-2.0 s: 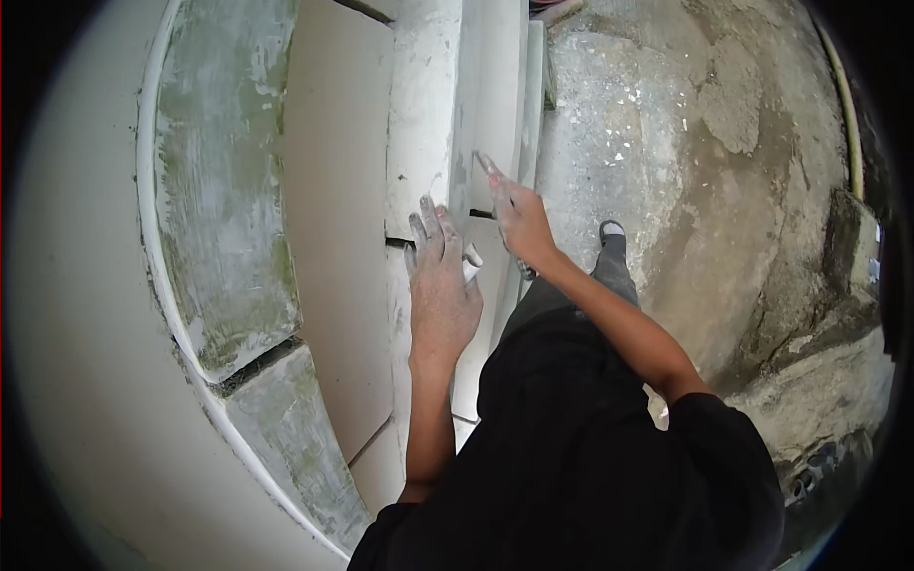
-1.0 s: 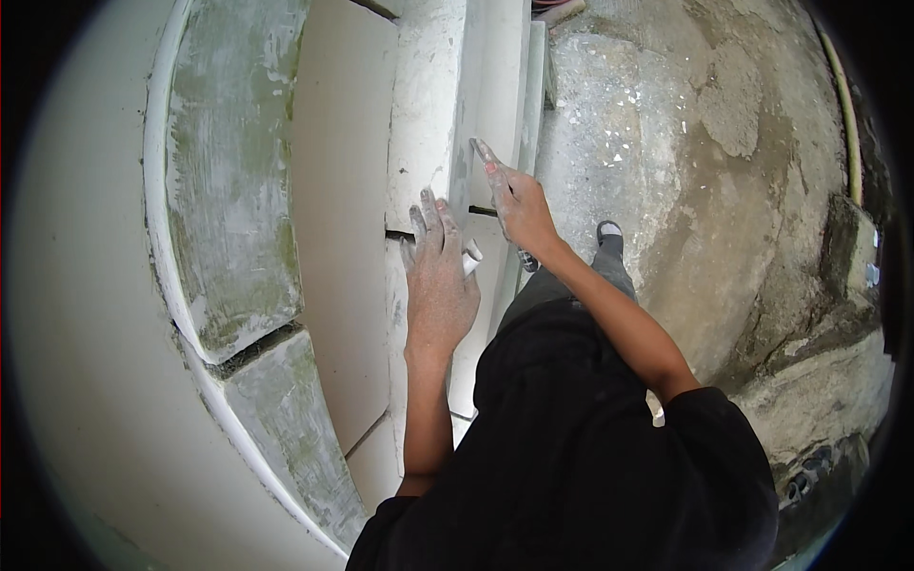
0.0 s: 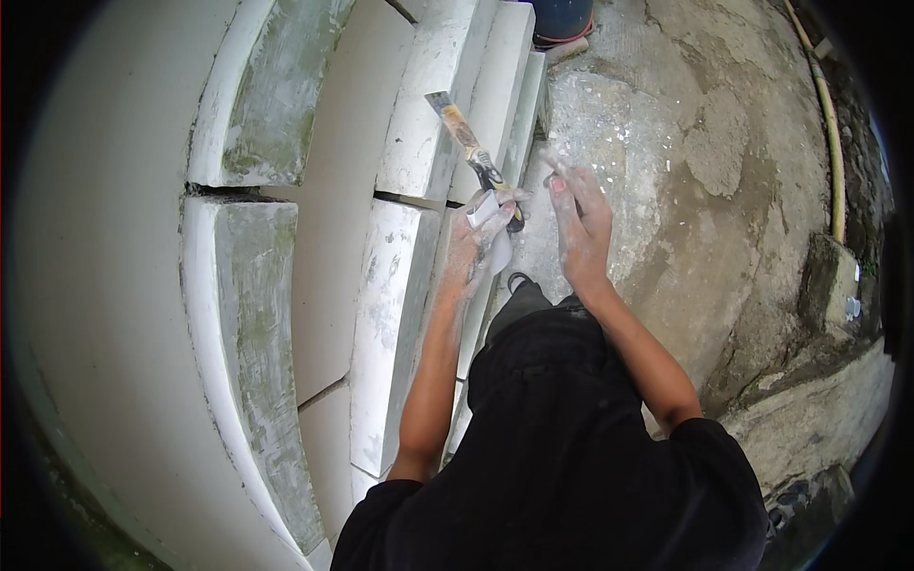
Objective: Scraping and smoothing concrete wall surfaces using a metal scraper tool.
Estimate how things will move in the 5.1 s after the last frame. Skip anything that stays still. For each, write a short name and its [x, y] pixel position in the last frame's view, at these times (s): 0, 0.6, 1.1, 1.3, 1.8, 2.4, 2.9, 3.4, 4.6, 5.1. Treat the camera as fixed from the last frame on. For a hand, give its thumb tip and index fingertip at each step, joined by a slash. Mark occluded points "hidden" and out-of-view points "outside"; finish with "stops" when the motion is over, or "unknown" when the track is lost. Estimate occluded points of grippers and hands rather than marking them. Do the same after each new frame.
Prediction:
metal scraper with black handle: [477, 157] [476, 116] [437, 72] [437, 75] [439, 73] [434, 77] [434, 76] [431, 76] [432, 76] [424, 77]
folded white sandpaper: [493, 233] [512, 217] [490, 142] [481, 108] [488, 77] [464, 131] [479, 95] [470, 120] [462, 137] [461, 70]
left hand: [520, 210]/[527, 203] [486, 164]/[489, 148] [446, 119]/[444, 99] [446, 125]/[442, 103] [449, 126]/[441, 102] [448, 125]/[441, 102] [446, 124]/[436, 103] [449, 125]/[439, 102] [451, 128]/[438, 105] [444, 130]/[430, 108]
right hand: [558, 179]/[554, 155] [505, 214]/[499, 187] [496, 133]/[492, 120] [479, 102]/[486, 89] [486, 85]/[486, 81] [457, 157]/[466, 126] [464, 123]/[469, 118] [463, 145]/[469, 118] [460, 160]/[459, 133] [462, 90]/[456, 85]

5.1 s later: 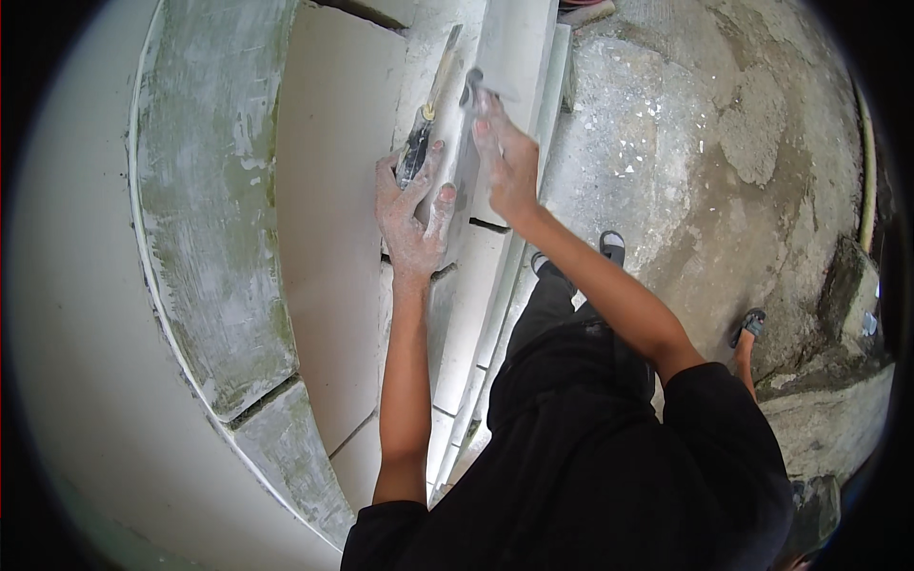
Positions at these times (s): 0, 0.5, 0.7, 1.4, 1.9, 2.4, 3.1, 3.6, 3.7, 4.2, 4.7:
metal scraper with black handle: [427, 113] [430, 112] [435, 106] [451, 135] [484, 344] [482, 381] [485, 336] [446, 295] [471, 293] [439, 282] [443, 302]
folded white sandpaper: [476, 87] [480, 126] [492, 78] [519, 263] [526, 363] [512, 361] [492, 358] [476, 344] [478, 347] [475, 334] [472, 317]
left hand: [458, 190]/[439, 152] [464, 186]/[444, 146] [464, 179]/[446, 140] [493, 207]/[473, 171] [526, 381]/[497, 366] [516, 406]/[505, 398] [502, 369]/[460, 351] [479, 362]/[467, 335] [481, 363]/[468, 338] [494, 341]/[489, 332] [494, 329]/[452, 307]
right hand: [478, 121]/[471, 103] [479, 162]/[482, 127] [492, 113]/[490, 92] [487, 228]/[485, 200] [507, 353]/[507, 355] [489, 409]/[470, 383] [521, 351]/[482, 333] [487, 315]/[459, 289] [503, 314]/[477, 282] [484, 301]/[463, 276] [491, 322]/[469, 297]

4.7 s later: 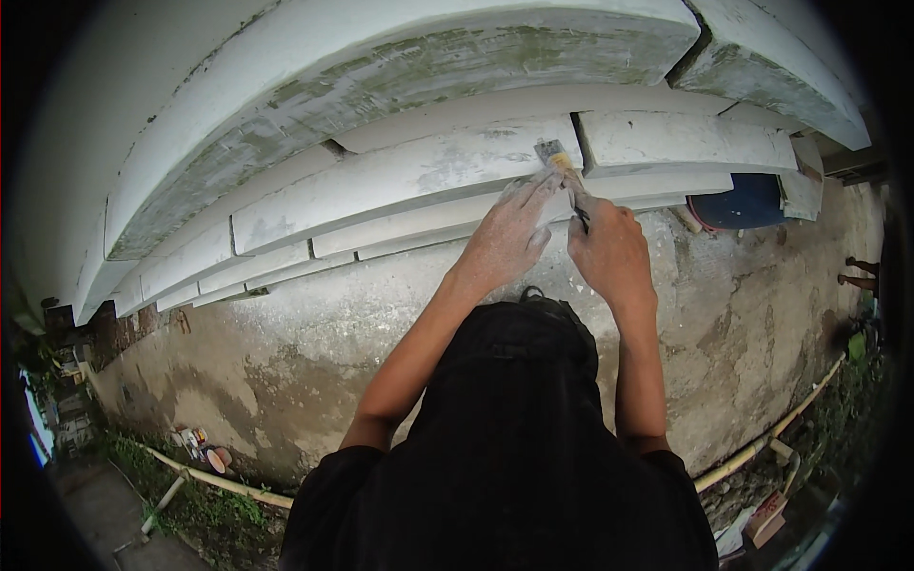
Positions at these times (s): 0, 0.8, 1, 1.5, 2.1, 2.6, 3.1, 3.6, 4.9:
metal scraper with black handle: [570, 178] [555, 196] [551, 187] [550, 185] [548, 172] [576, 194] [585, 190] [586, 183] [598, 178]
folded white sandpaper: [551, 208] [541, 194] [538, 190] [537, 186] [533, 170] [561, 198] [570, 190] [572, 181] [586, 179]
left hand: [545, 233]/[556, 187] [513, 209]/[541, 182] [513, 199]/[539, 170] [515, 198]/[539, 172] [512, 184]/[529, 160] [533, 203]/[561, 176] [548, 203]/[565, 181] [548, 204]/[565, 181] [564, 194]/[579, 168]
right hand: [582, 226]/[580, 199] [565, 232]/[565, 216] [561, 224]/[562, 215] [560, 222]/[562, 216] [558, 201]/[558, 191] [581, 218]/[581, 207] [596, 225]/[594, 221] [598, 222]/[599, 214] [610, 212]/[614, 195]

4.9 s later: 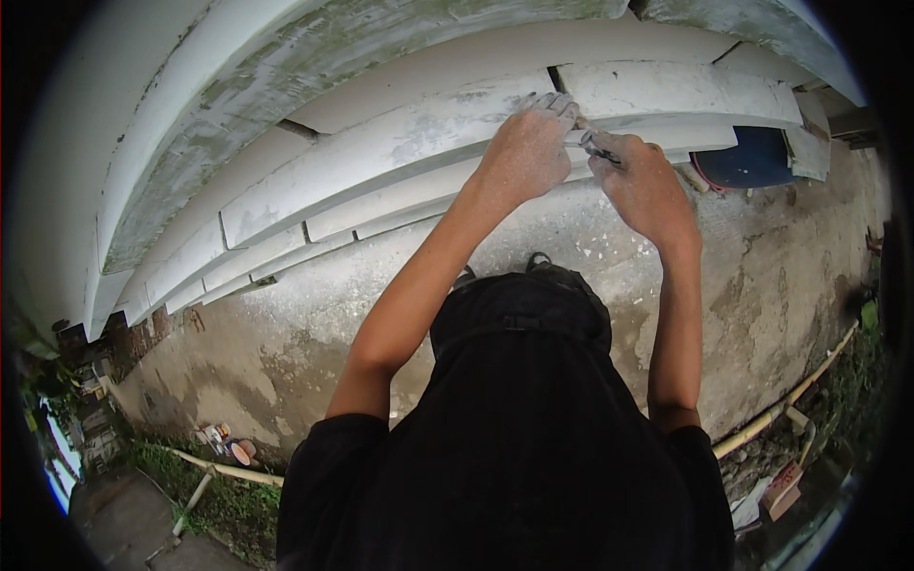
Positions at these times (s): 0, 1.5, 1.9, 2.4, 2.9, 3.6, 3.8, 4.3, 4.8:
metal scraper with black handle: [586, 138] [582, 143] [613, 179] [606, 197] [605, 181] [616, 167] [610, 146] [599, 145] [597, 125]
folded white sandpaper: [574, 140] [560, 155] [593, 191] [581, 207] [587, 190] [605, 163] [601, 147] [588, 140] [588, 131]
left hand: [551, 158]/[566, 129] [544, 171]/[567, 115] [570, 204]/[598, 137] [558, 221]/[591, 159] [565, 199]/[590, 139] [586, 160]/[609, 115] [576, 165]/[588, 128] [578, 160]/[582, 115] [567, 138]/[574, 104]
right hand: [601, 173]/[605, 155] [598, 181]/[594, 151] [618, 220]/[627, 182] [602, 226]/[612, 176] [604, 200]/[602, 161] [614, 180]/[607, 148] [609, 165]/[602, 131] [591, 165]/[587, 131] [589, 139]/[578, 110]

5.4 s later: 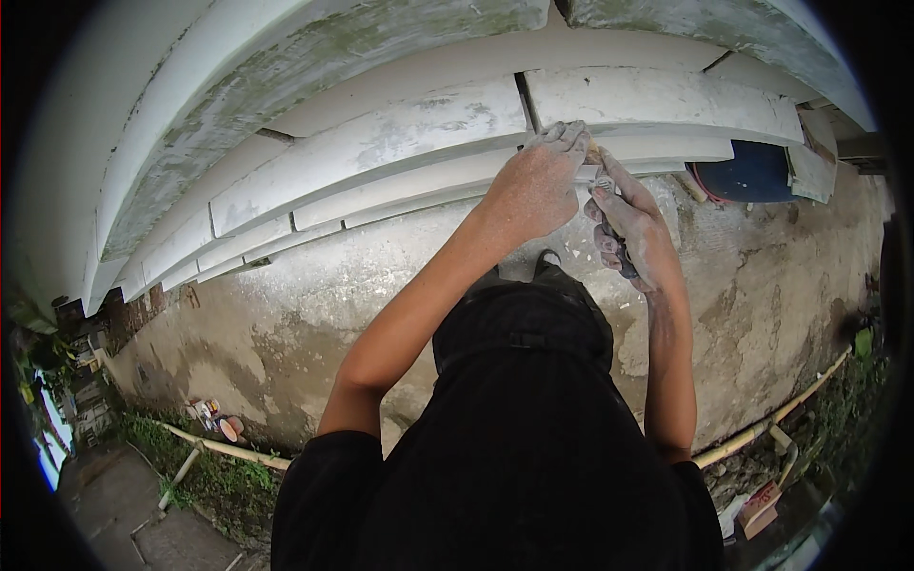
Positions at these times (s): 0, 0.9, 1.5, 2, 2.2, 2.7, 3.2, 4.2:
metal scraper with black handle: [601, 178] [595, 147] [608, 154] [626, 192] [622, 188] [632, 172] [626, 154] [620, 150]
folded white sandpaper: [584, 176] [579, 139] [597, 150] [611, 202] [609, 194] [604, 171] [598, 151] [597, 147]
left hand: [557, 176]/[580, 127] [560, 158]/[568, 121] [579, 155]/[593, 109] [583, 204]/[612, 144] [585, 199]/[607, 141] [579, 182]/[612, 126] [584, 162]/[607, 121] [585, 149]/[598, 123]
right hand: [598, 193]/[596, 156] [597, 161]/[588, 133] [613, 159]/[598, 139] [630, 204]/[623, 171] [626, 198]/[619, 165] [641, 182]/[625, 164] [631, 161]/[618, 147] [622, 160]/[616, 152]

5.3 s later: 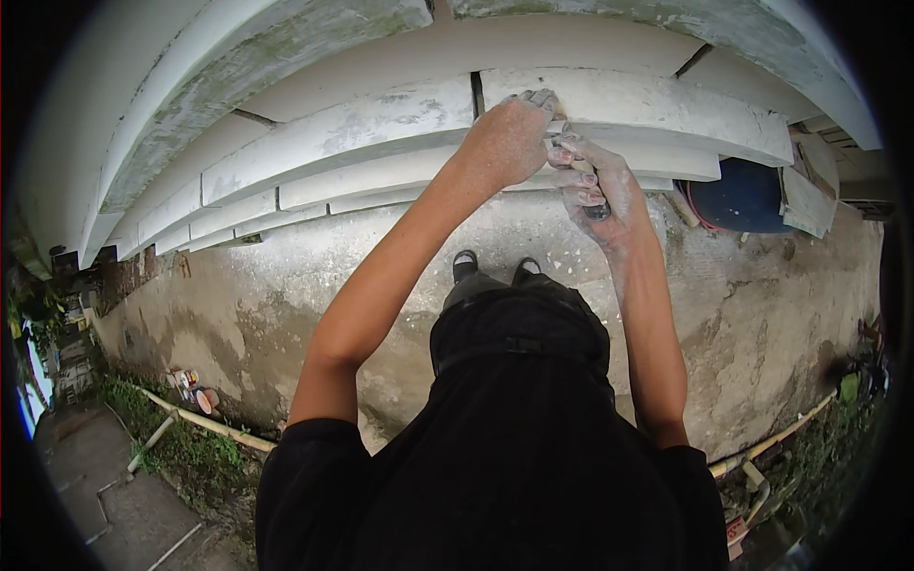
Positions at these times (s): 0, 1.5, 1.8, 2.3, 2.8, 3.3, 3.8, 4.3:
metal scraper with black handle: [563, 138] [577, 115] [551, 112] [647, 131] [601, 97] [546, 87] [645, 98] [604, 83]
left hand: [538, 146]/[545, 116] [531, 161]/[532, 103] [508, 161]/[506, 103] [590, 181]/[602, 118] [565, 153]/[561, 99] [523, 146]/[511, 95] [612, 148]/[606, 98] [587, 140]/[570, 91]
right hand: [573, 144]/[569, 140] [585, 109]/[577, 110] [553, 116]/[549, 108] [666, 157]/[658, 126] [628, 113]/[624, 100] [581, 102]/[577, 91] [675, 117]/[663, 97] [641, 98]/[630, 83]

